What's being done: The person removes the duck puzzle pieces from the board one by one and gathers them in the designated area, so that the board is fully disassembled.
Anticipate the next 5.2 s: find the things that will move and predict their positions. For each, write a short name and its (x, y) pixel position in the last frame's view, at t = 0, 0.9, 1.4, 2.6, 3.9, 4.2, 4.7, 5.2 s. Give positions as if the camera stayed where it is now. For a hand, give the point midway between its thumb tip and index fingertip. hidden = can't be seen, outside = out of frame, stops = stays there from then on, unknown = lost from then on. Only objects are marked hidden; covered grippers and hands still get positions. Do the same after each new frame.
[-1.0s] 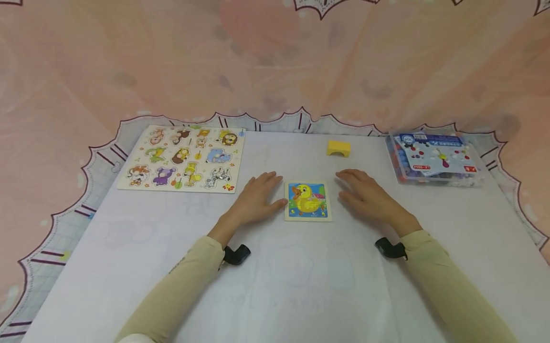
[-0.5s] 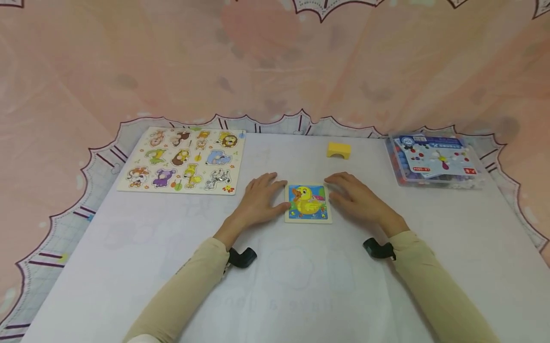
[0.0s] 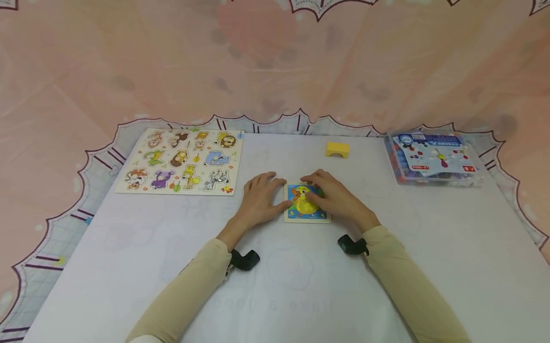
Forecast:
blue corner puzzle piece with orange beak: (294, 191) (294, 189) (294, 190) (308, 185) (335, 188) stops
right hand: (298, 188) (293, 190) (293, 190) (307, 180) (334, 181) stops

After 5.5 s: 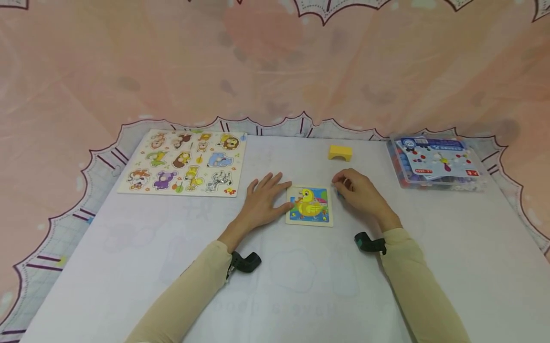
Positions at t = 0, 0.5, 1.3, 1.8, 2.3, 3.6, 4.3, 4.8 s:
yellow duck head puzzle piece: (308, 194) (306, 193) (306, 193) (306, 192) (317, 188) (348, 188) (355, 191) (353, 191)
right hand: (329, 184) (297, 193) (298, 194) (300, 186) (311, 185) (343, 183) (351, 187) (349, 189)

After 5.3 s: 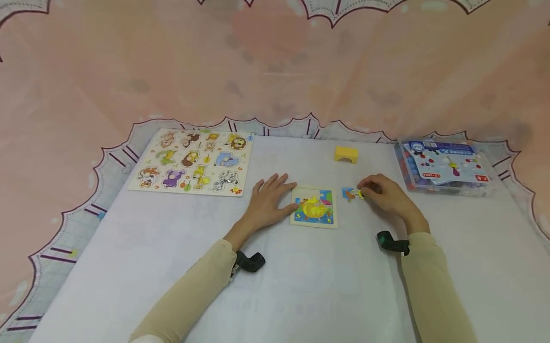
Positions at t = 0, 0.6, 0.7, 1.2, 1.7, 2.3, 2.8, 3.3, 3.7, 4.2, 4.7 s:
blue and green corner puzzle piece: (327, 195) (327, 195) (327, 195) (327, 195) (325, 196) (325, 195) (328, 193) (347, 191) (368, 191) (380, 192) (378, 194)
right hand: (355, 188) (354, 186) (353, 185) (345, 184) (316, 199) (315, 201) (315, 194) (336, 190) (358, 187) (372, 189) (372, 191)

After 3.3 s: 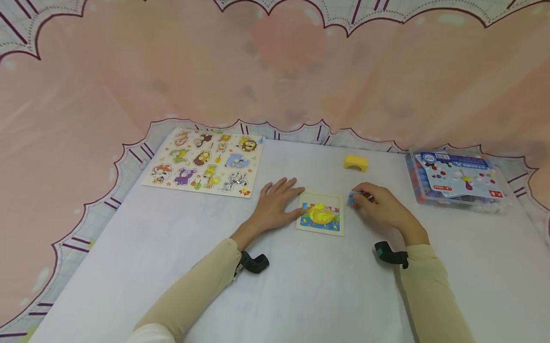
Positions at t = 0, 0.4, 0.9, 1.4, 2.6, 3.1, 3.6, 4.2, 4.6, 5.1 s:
blue and green corner puzzle piece: (355, 198) (376, 199) (389, 201) (387, 203) hidden (393, 205) stops
right hand: (344, 196) (367, 195) (381, 197) (381, 200) (351, 196) (317, 202) (310, 208) stops

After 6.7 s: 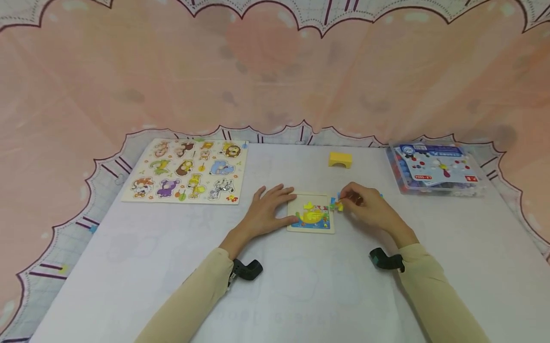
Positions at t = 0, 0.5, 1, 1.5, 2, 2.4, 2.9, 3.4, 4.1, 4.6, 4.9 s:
yellow duck body puzzle piece: (311, 212) (311, 212) (311, 212) (311, 212) (311, 212) (311, 210) (311, 210) (312, 210) (313, 211) (321, 211) (332, 210)
right hand: (336, 201) (341, 205) (343, 206) (339, 205) (320, 204) (308, 204) (307, 205) (307, 204) (307, 204) (317, 201) (326, 201)

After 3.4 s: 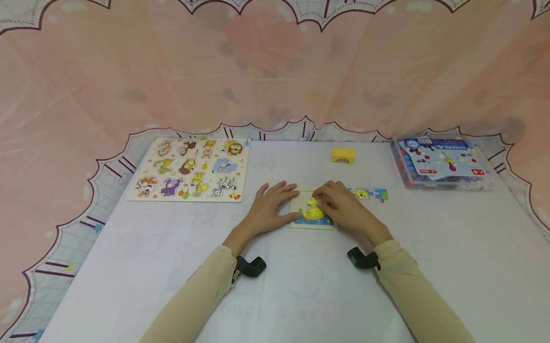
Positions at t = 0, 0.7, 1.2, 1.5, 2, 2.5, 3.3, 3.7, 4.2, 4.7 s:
yellow duck body puzzle piece: (314, 207) (316, 208) (324, 208) (334, 206) (348, 205) (357, 206) (366, 208) (366, 208) (365, 208) hidden
right hand: (309, 201) (309, 201) (319, 198) (328, 197) (341, 195) (351, 195) (360, 199) (358, 201) (358, 200) (344, 200)

